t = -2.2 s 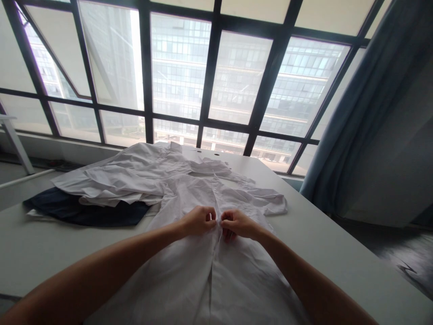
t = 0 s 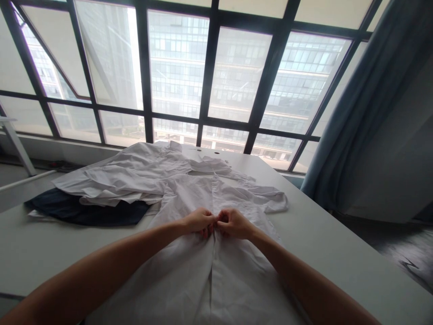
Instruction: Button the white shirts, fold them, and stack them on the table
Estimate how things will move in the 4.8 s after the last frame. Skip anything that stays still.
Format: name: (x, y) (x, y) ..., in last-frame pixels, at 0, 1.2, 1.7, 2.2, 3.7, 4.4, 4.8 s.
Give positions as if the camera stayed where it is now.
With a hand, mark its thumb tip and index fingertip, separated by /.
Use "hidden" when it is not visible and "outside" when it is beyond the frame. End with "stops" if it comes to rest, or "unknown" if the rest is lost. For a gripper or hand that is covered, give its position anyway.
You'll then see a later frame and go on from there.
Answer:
white long-sleeved shirt: (214, 240) (218, 239) (221, 251) (217, 243) stops
left hand: (221, 218)/(213, 227) (213, 224)/(224, 224) (215, 246)/(218, 254) (214, 220)/(216, 220) (213, 222)/(211, 229) stops
right hand: (216, 224)/(218, 225) (218, 212)/(218, 210) (216, 222)/(220, 226) (223, 218)/(222, 220) (217, 223)/(218, 224) stops

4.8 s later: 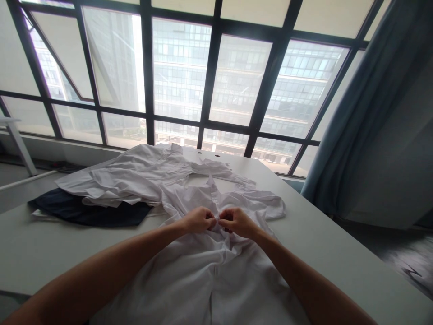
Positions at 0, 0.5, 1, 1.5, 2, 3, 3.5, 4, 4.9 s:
white long-sleeved shirt: (216, 246) (217, 245) (217, 246) (216, 247) (216, 248) (216, 255) (216, 255) (218, 257) (217, 259)
left hand: (214, 223)/(211, 229) (214, 222)/(212, 229) (214, 222)/(212, 228) (215, 223)/(214, 228) (219, 219)/(214, 228) (206, 206)/(205, 205) (190, 202)/(193, 199) (187, 191)/(191, 195) (191, 202)/(186, 200)
right hand: (218, 223)/(218, 225) (221, 223)/(219, 226) (220, 223)/(218, 225) (218, 224)/(218, 225) (216, 223)/(217, 225) (234, 211)/(236, 212) (256, 208)/(254, 208) unknown

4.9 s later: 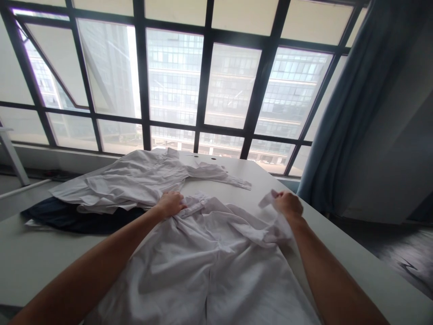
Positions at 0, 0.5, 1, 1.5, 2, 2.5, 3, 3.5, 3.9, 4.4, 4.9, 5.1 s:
white long-sleeved shirt: (213, 262) (213, 262) (212, 271) (211, 273) (209, 275) (210, 269) (212, 262) (212, 260) (213, 259) stops
left hand: (186, 206)/(182, 204) (197, 196)/(198, 196) (208, 221)/(196, 227) (199, 220)/(203, 216) (190, 220)/(195, 214) (193, 209)/(192, 213) (194, 203)/(193, 192) (199, 210)/(199, 195) (192, 200)/(193, 185) (197, 200)/(195, 201) (188, 192)/(191, 191) (187, 193)/(191, 191)
right hand: (272, 202)/(276, 200) (233, 201)/(230, 189) (218, 220)/(213, 217) (224, 213)/(223, 205) (221, 207)/(220, 212) (222, 202)/(225, 209) (224, 202)/(224, 205) (225, 201)/(226, 206) (229, 205)/(227, 194) (232, 201)/(226, 197) (235, 209)/(234, 206) (230, 215)/(223, 211)

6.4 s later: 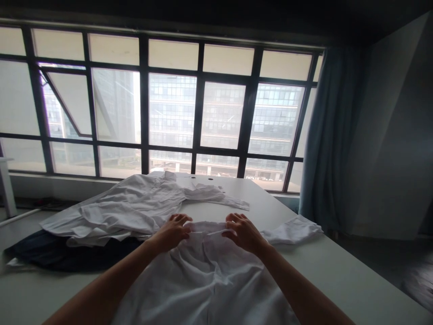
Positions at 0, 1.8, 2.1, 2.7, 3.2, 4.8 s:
white long-sleeved shirt: (211, 284) (207, 229) (208, 220) (213, 223) (208, 235) (210, 257)
left hand: (187, 237)/(192, 233) (183, 201)/(181, 203) (188, 184)/(185, 185) (186, 209)/(187, 203) (160, 212)/(160, 208) unknown
right hand: (221, 233)/(227, 232) (237, 212)/(242, 207) (237, 195)/(241, 193) (229, 211)/(231, 206) (225, 217)/(224, 211) (238, 235)/(239, 229)

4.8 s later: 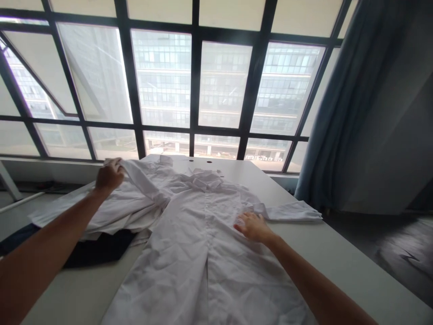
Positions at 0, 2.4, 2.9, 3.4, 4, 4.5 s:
white long-sleeved shirt: (206, 246) (206, 252) (210, 251) (207, 254) stops
right hand: (234, 226)/(237, 218) (235, 246)/(232, 228) (230, 242)/(227, 229) stops

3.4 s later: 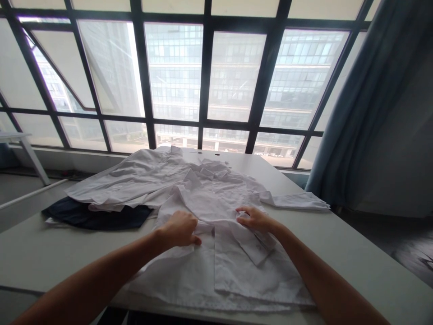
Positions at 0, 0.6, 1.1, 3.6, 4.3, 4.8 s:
left hand: (200, 241)/(191, 232) (207, 234)/(201, 235) (211, 259)/(214, 264) unknown
right hand: (237, 220)/(234, 211) (236, 220)/(233, 211) (237, 220)/(234, 212) (252, 234)/(252, 235) (258, 247)/(260, 249) (256, 236)/(260, 234)

